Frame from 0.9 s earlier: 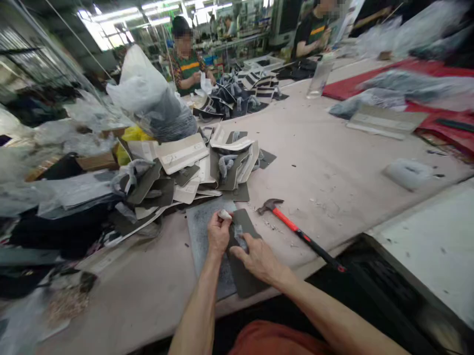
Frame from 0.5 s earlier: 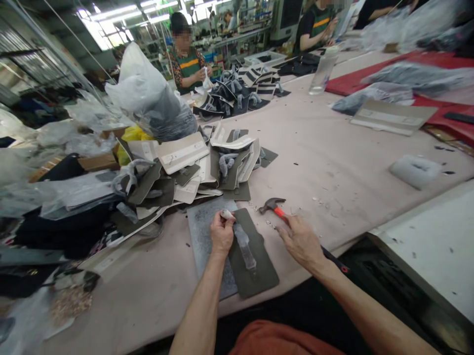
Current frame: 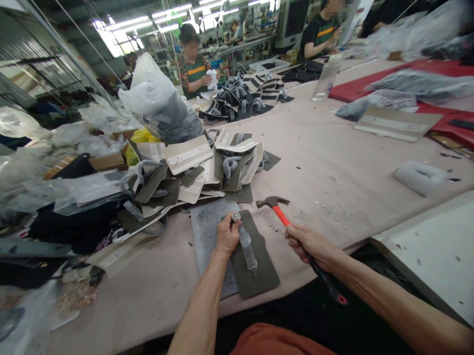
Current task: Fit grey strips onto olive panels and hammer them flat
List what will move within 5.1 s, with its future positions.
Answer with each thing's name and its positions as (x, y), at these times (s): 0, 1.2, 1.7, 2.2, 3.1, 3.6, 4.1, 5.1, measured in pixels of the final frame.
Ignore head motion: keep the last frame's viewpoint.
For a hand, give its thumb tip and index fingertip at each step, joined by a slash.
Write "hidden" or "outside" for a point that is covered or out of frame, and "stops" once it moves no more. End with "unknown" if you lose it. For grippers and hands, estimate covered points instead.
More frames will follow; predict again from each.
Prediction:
claw hammer with red and black handle: (298, 241) (292, 229) (292, 231) (292, 231) (292, 231) (292, 231) (294, 231) (304, 163)
small white punch tool: (235, 218) (234, 217) (207, 224) (206, 226) (204, 230) (225, 213) (229, 214) (235, 215)
olive panel with grey strip: (253, 253) (253, 253) (241, 227) hidden hidden hidden hidden hidden
olive panel with grey strip: (233, 172) (233, 172) (233, 172) (233, 172) (243, 233) (246, 253) stops
left hand: (237, 222)/(239, 215) (237, 223)/(238, 216) (215, 225)/(213, 224) (209, 231)/(214, 229) (211, 229)/(208, 228) (231, 214)/(228, 210) (233, 215)/(233, 212) (237, 221)/(241, 216)
right hand: (286, 225)/(288, 234) (276, 229)/(272, 218) (249, 205)/(245, 208) (197, 209)/(193, 200) (236, 226)/(236, 212) (240, 247)/(237, 238) (286, 229)/(289, 222) (291, 189)/(291, 199)

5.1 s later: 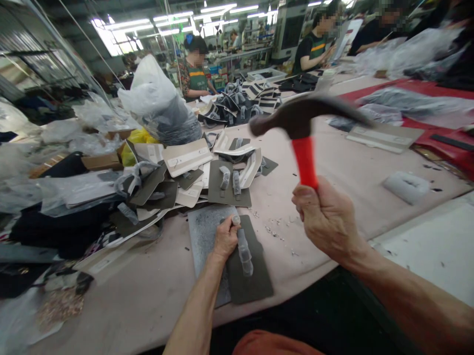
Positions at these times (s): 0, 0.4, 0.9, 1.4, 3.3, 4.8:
claw hammer with red and black handle: (307, 173) (287, 225) (297, 235) (297, 235) hidden (292, 241)
small white punch tool: (236, 221) (235, 223) (230, 219) (218, 212) (234, 226) hidden
left hand: (238, 227)/(241, 223) (237, 227)/(241, 222) (236, 221)/(232, 217) (226, 213)/(221, 209) (236, 230)/(238, 224) (216, 233)/(214, 231)
right hand: (296, 197)/(294, 206) (286, 229)/(291, 237) (242, 262)/(238, 259) (242, 241)/(245, 233) unknown

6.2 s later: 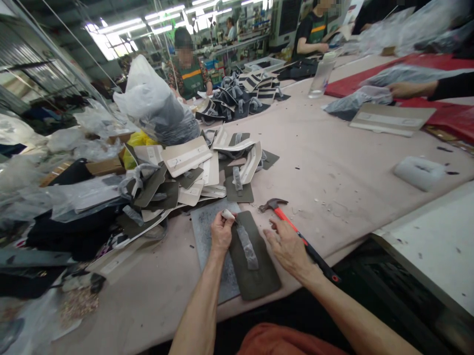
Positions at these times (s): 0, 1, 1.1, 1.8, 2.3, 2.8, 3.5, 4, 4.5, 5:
claw hammer with red and black handle: (298, 235) (269, 221) (274, 206) (289, 231) (293, 236) (293, 236) (294, 234) (282, 213) (288, 222) (293, 228)
small white punch tool: (228, 215) (236, 220) (237, 220) (236, 219) (192, 210) (225, 220) (229, 222) (233, 225) stops
olive panel with grey strip: (253, 255) (253, 255) (253, 255) (253, 255) (234, 254) (251, 259) stops
left hand: (233, 217)/(233, 215) (237, 223)/(241, 219) (238, 223)/(241, 219) (239, 224)/(241, 219) (200, 207)/(197, 209) (232, 221)/(230, 219) (233, 224)/(234, 221) (237, 229)/(238, 224) stops
right hand: (267, 231)/(269, 222) (272, 222)/(279, 227) (271, 210)/(280, 216) (283, 229)/(282, 224) (247, 236)/(241, 231) (237, 241)/(243, 229) (288, 232)/(291, 228) (276, 218)/(281, 226) unknown

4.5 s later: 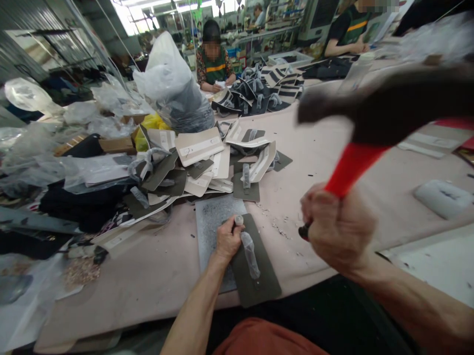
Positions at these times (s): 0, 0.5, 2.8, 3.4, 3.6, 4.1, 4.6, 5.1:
claw hammer with red and black handle: (295, 227) (297, 235) (301, 238) (301, 238) (301, 238) (301, 238) (298, 238) (284, 203)
small white punch tool: (238, 222) (238, 223) (211, 227) (219, 211) (233, 207) (235, 207) (238, 211) (240, 211)
olive panel with grey strip: (247, 182) (247, 182) hidden (247, 246) (249, 246) stops
left hand: (240, 226)/(244, 223) (241, 227)/(243, 222) (217, 229)/(215, 226) (227, 214)/(223, 210) (239, 208)/(235, 204) (240, 210)/(238, 206) (242, 215)/(244, 209) (242, 215)/(245, 212)

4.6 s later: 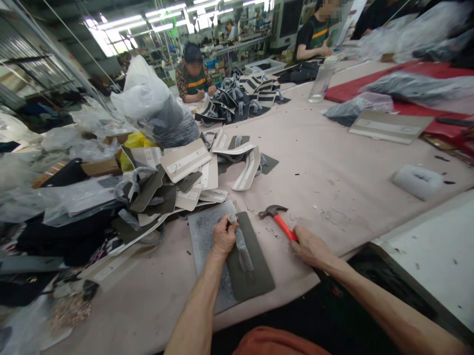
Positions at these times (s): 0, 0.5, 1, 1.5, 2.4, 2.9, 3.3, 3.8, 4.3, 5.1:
claw hammer with red and black handle: (293, 239) (272, 208) (272, 224) (291, 238) (291, 238) (291, 238) (288, 233) (291, 249) (266, 196) (289, 235)
small white punch tool: (231, 220) (233, 220) (236, 222) (232, 219) (214, 219) (223, 219) (224, 219) (228, 221) stops
olive panel with grey strip: (248, 256) (248, 256) (248, 256) (248, 256) (245, 243) (246, 258) stops
left hand: (235, 223)/(236, 218) (235, 224)/(237, 220) (235, 224)/(238, 220) (236, 224)/(237, 219) (223, 221)/(218, 217) (229, 219)/(228, 217) (229, 221)/(228, 218) (233, 223)/(232, 220) stops
right hand: (292, 239)/(292, 237) (268, 214)/(274, 221) (269, 222)/(276, 228) (262, 235)/(255, 222) (245, 238)/(249, 225) (234, 246)/(237, 232) (267, 233)/(271, 226) (276, 234)/(278, 239) (265, 206)/(269, 210) (261, 241)/(254, 227)

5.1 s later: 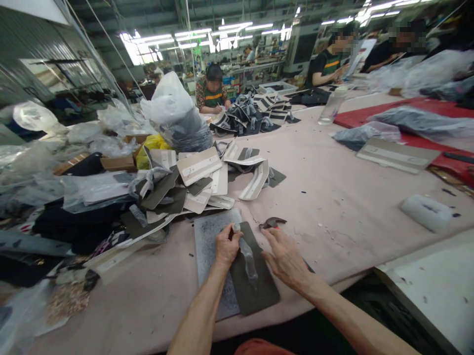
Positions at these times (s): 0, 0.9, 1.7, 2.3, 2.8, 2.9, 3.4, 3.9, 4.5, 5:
claw hammer with red and black handle: (293, 248) (293, 248) (293, 248) (293, 248) (293, 248) (293, 248) (300, 266) (265, 231) (288, 237) (301, 250)
small white punch tool: (236, 229) hidden (202, 232) (226, 226) (229, 225) (230, 225) (232, 227) (233, 228) (234, 228) (221, 220)
olive panel with grey strip and white backing: (256, 181) (256, 181) (250, 255) (247, 265) (248, 262) (248, 263) (248, 267) stops
left hand: (240, 233)/(239, 227) (221, 231)/(220, 231) (209, 231)/(207, 231) (232, 227)/(230, 224) (233, 227)/(234, 225) (234, 228)/(235, 226) (235, 232)/(237, 227) (235, 233)/(238, 229) (236, 232)/(239, 228) (229, 222)/(227, 223)
right hand: (266, 252)/(260, 237) (220, 200)/(219, 187) (248, 236)/(246, 233) (246, 252)/(240, 247) (249, 247)/(241, 246) (254, 245)/(242, 241) (288, 259)/(291, 262) (266, 229)/(273, 234) (287, 240)/(293, 248) (243, 273)/(239, 269)

